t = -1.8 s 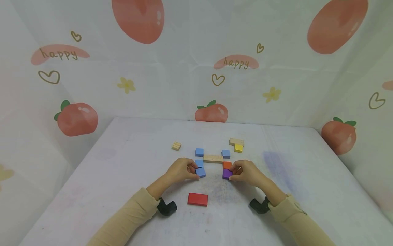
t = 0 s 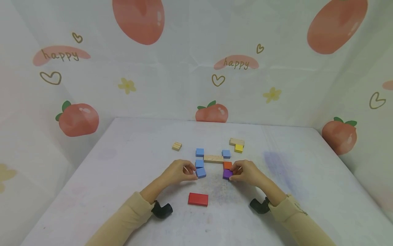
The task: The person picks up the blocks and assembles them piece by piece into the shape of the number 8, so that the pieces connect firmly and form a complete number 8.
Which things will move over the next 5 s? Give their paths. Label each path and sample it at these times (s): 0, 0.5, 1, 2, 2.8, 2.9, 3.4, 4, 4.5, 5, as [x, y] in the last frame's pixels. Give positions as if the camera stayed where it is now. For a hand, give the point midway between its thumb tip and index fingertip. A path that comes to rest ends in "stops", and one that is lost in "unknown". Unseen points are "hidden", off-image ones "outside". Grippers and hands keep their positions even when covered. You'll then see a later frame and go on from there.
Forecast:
red rectangular block: [198, 199] [198, 199] [198, 199] [199, 198] [205, 185] [205, 184] [211, 180] [214, 180] stops
left hand: [195, 177] [195, 184] [193, 196] [192, 200] [199, 187] [200, 186] [204, 182] [208, 182] stops

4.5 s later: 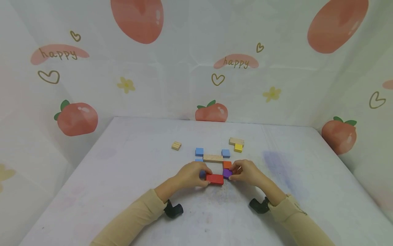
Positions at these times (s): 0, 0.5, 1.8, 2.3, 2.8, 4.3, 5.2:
left hand: [209, 181] [209, 180] [209, 181] [209, 181] [209, 181] [192, 162] [193, 164]
right hand: [228, 177] [229, 177] [228, 177] [229, 177] [229, 177] [228, 177] [238, 161]

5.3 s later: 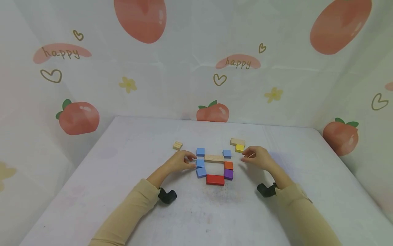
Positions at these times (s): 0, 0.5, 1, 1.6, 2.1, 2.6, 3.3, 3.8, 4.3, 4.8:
yellow square block: [239, 148] [239, 148] [240, 148] [240, 148] [239, 148] [238, 149] [235, 146] [230, 144] [227, 145] [227, 145]
right hand: [241, 159] [243, 150] [242, 150] [241, 150] [241, 151] [240, 151] [237, 148] [233, 146] [230, 146] [229, 146]

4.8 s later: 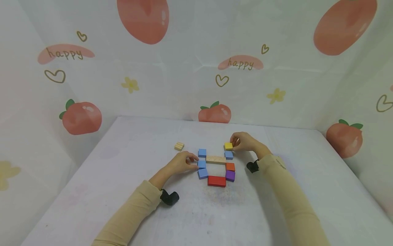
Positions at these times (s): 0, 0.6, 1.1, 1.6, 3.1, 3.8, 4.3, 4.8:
left hand: [196, 166] [197, 166] [197, 166] [197, 166] [196, 166] [196, 165] [194, 162] [179, 146]

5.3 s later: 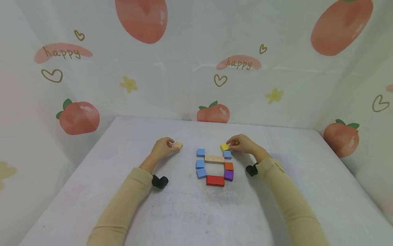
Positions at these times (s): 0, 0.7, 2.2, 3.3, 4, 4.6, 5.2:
small square natural wood block: [177, 146] [178, 145] [194, 142] [201, 144] stops
left hand: [174, 146] [174, 147] [190, 143] [197, 143] stops

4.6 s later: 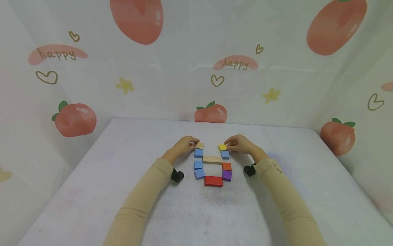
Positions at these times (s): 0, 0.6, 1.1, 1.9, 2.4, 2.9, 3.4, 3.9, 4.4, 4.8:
right hand: [224, 148] [224, 148] [224, 148] [227, 146] [235, 141] [238, 142] [238, 145] [237, 144] [236, 143] [233, 141]

